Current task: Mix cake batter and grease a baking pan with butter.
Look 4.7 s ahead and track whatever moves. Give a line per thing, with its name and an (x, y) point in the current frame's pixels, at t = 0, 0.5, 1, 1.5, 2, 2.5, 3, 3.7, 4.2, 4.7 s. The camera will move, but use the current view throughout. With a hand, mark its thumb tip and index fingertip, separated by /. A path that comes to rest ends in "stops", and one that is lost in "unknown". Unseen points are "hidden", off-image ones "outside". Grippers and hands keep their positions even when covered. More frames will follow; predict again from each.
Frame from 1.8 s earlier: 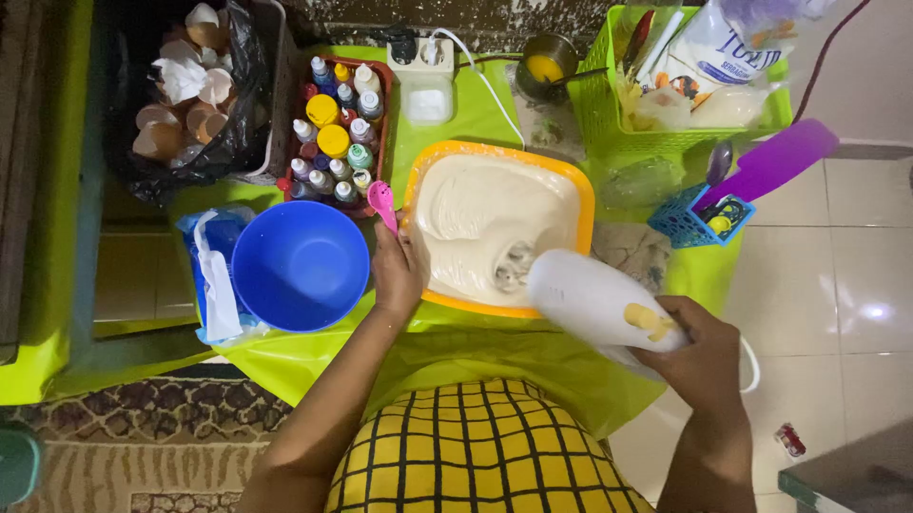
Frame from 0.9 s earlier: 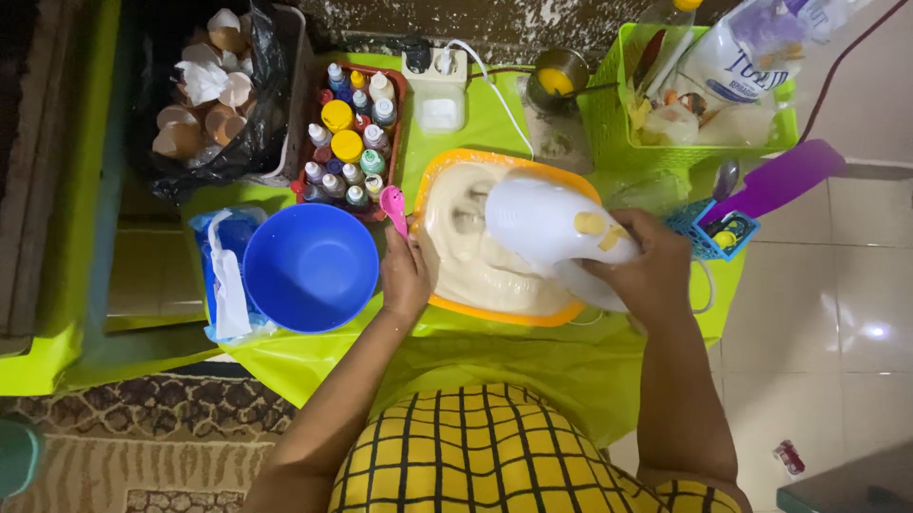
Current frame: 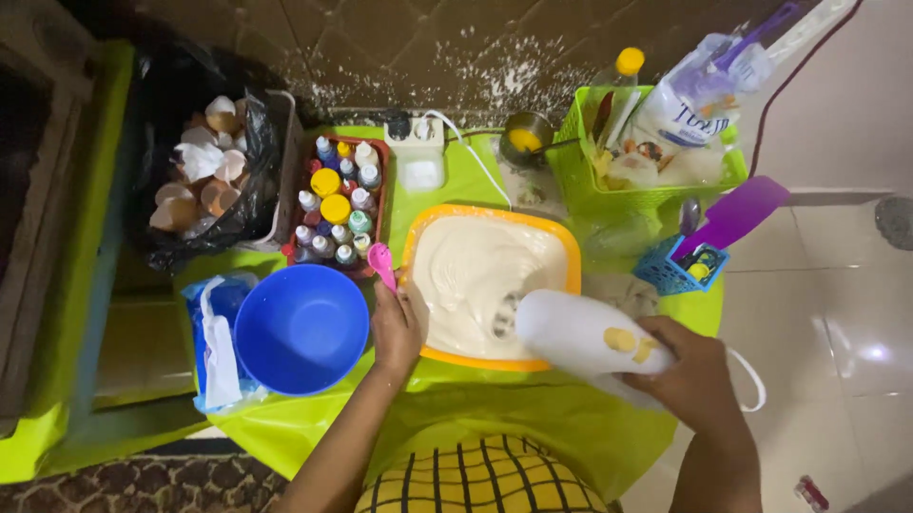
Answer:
white electric hand mixer: (588, 339) (532, 300) (585, 291) (597, 345) (530, 307) (547, 286) (622, 322) (552, 329) (526, 270) (600, 301)
right hand: (624, 383)/(637, 329) (563, 333)/(578, 282) (608, 328)/(634, 282) (636, 391)/(649, 336) (558, 347)/(574, 299) (570, 321)/(590, 277) (645, 363)/(672, 317) (589, 371)/(600, 310) (549, 292)/(558, 236) (637, 338)/(647, 278)

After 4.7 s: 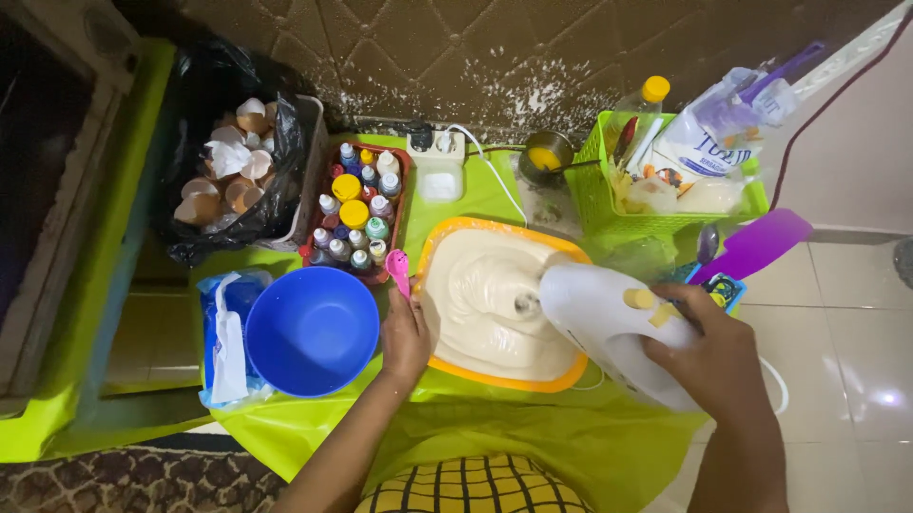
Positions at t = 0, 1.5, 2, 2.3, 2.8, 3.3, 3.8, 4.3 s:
white electric hand mixer: (611, 316) (587, 330) (621, 354) (611, 346) (601, 337) (597, 329) stops
right hand: (647, 355)/(659, 296) (622, 376)/(639, 319) (666, 401)/(684, 358) (646, 395)/(678, 359) (634, 381)/(664, 352) (632, 380)/(650, 349) (639, 378)/(665, 329) (630, 365)/(651, 331)

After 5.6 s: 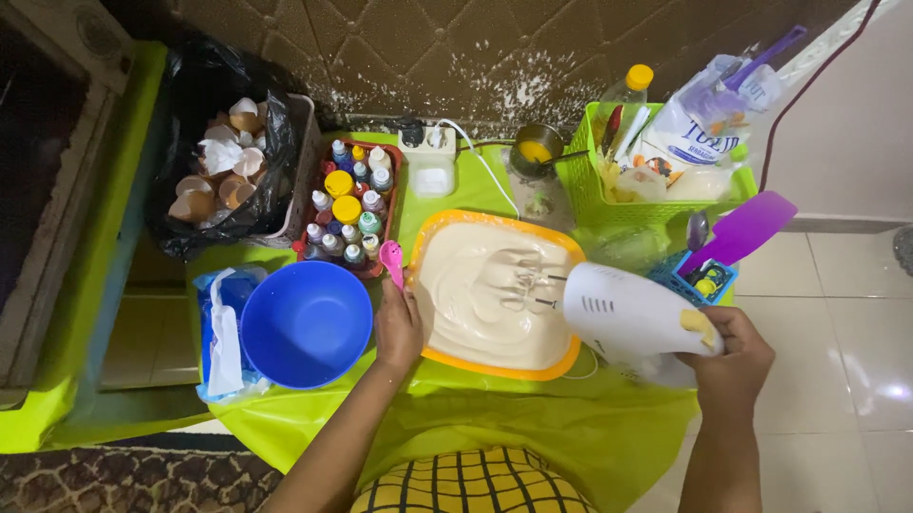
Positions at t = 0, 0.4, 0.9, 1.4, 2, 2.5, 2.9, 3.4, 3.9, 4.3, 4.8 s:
white electric hand mixer: (635, 316) (687, 320) (684, 325) (615, 297) (595, 275) stops
orange square bowl of batter: (495, 295) (495, 293) (494, 296) (484, 281) (475, 265) stops
pink measuring spoon: (392, 259) (390, 258) (396, 251) (390, 240) (383, 225) (376, 226) (377, 242) (402, 246) (389, 216) stops
left hand: (409, 293)/(401, 281) (406, 292)/(405, 275) (407, 289)/(404, 276) (400, 280)/(395, 273) (390, 260)/(387, 258) (388, 262)/(388, 255) (393, 270)/(399, 263) (408, 281)/(415, 272) (396, 242)/(405, 244) stops
right hand: (673, 352)/(698, 318) (724, 345)/(753, 324) (726, 349)/(746, 323) (639, 329)/(674, 295) (620, 297)/(648, 266) (621, 301)/(641, 264) (659, 300)/(684, 262) (675, 252)/(677, 248) (632, 244)/(641, 247) (630, 239)/(644, 238) (652, 234)/(654, 234)

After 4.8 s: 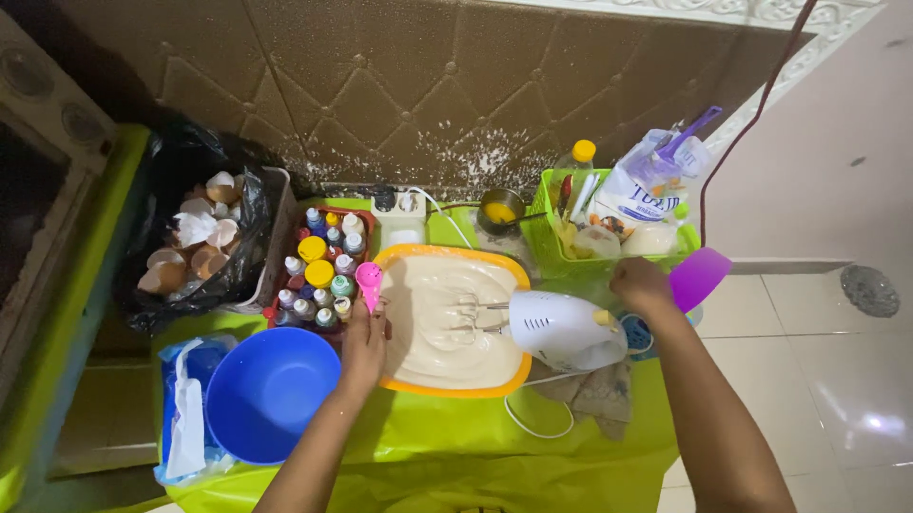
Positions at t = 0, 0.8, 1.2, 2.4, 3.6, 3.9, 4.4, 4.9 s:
pink measuring spoon: (369, 282) (341, 248) (358, 229) hidden (444, 230) stops
clear glass cup: hidden (503, 209) (460, 219) (453, 225) stops
left hand: (377, 306)/(386, 306) (348, 276)/(361, 273) (361, 261)/(369, 254) (433, 220)/(421, 198) (333, 355)/(341, 337) (387, 380)/(381, 347) (250, 325)/(222, 294) (165, 292)/(167, 262)
right hand: (617, 288)/(619, 287) (520, 229)/(509, 217) (473, 237)/(468, 240) (552, 247)/(546, 224) (587, 419)/(577, 388) (576, 412)/(567, 375) stops

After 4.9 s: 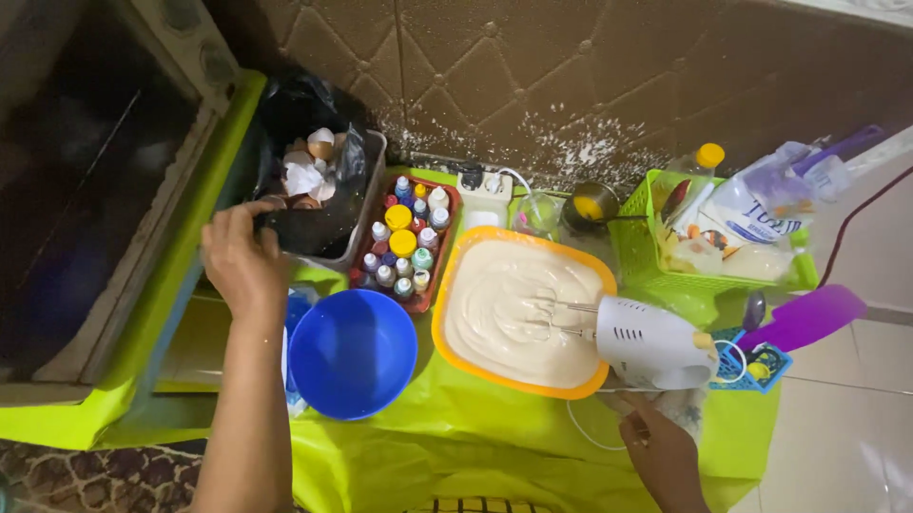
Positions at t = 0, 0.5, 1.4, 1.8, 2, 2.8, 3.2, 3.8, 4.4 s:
left hand: (261, 240)/(268, 212) (392, 292)/(339, 263) (451, 326)/(419, 293) (454, 330)/(421, 297) (455, 330)/(423, 295) (454, 334)/(424, 299) (459, 327)/(429, 287) (473, 331)/(439, 287) (430, 330)/(426, 302)
right hand: (627, 432)/(624, 397) (619, 429)/(619, 397) (580, 416)/(592, 385) (672, 406)/(693, 393) (680, 381)/(716, 352) (680, 365)/(704, 331) (668, 379)/(717, 352) (662, 378)/(717, 348) (727, 365)/(757, 331)

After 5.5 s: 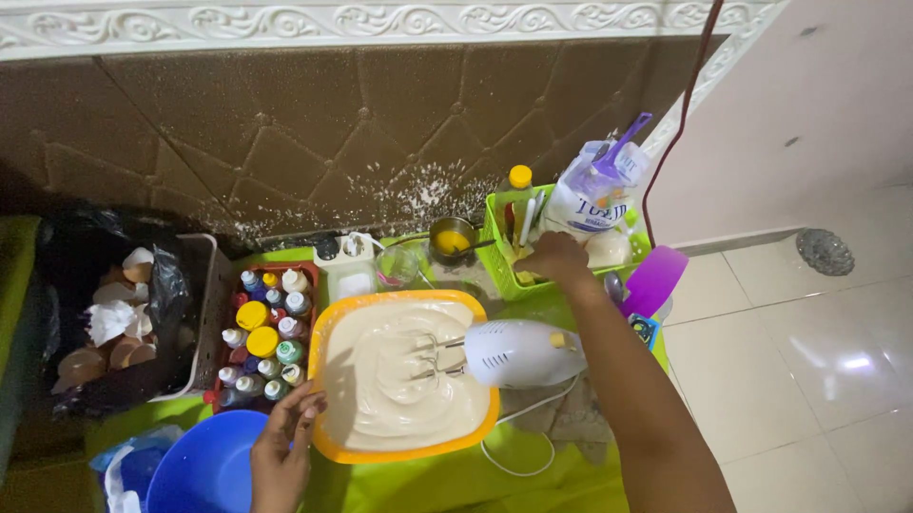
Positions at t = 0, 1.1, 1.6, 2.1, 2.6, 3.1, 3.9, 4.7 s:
plastic bag of yellow butter: (534, 262) (533, 250) (396, 406) (372, 448) (357, 509) (389, 466) (377, 458) (366, 480)
white-handled butter knife: (528, 221) (526, 168) (422, 321) (418, 507) outside (465, 467) (504, 406) (543, 468)
dark red spoon: (509, 219) (507, 167) (420, 283) (377, 398) (293, 512) (459, 388) (402, 369) (344, 438)
left hand: (312, 415)/(310, 390) (403, 388)/(396, 349) (369, 391)/(375, 362) (345, 437)/(346, 393) (329, 457)/(335, 404) (376, 433)/(379, 387) (355, 425)/(360, 376) (345, 440)/(350, 414)
right hand: (517, 269)/(543, 261) (566, 226)/(563, 222) (425, 415)/(427, 398) outside/(421, 500) outside (480, 448)/(480, 451) (528, 376)/(519, 380) (603, 451)/(604, 455)

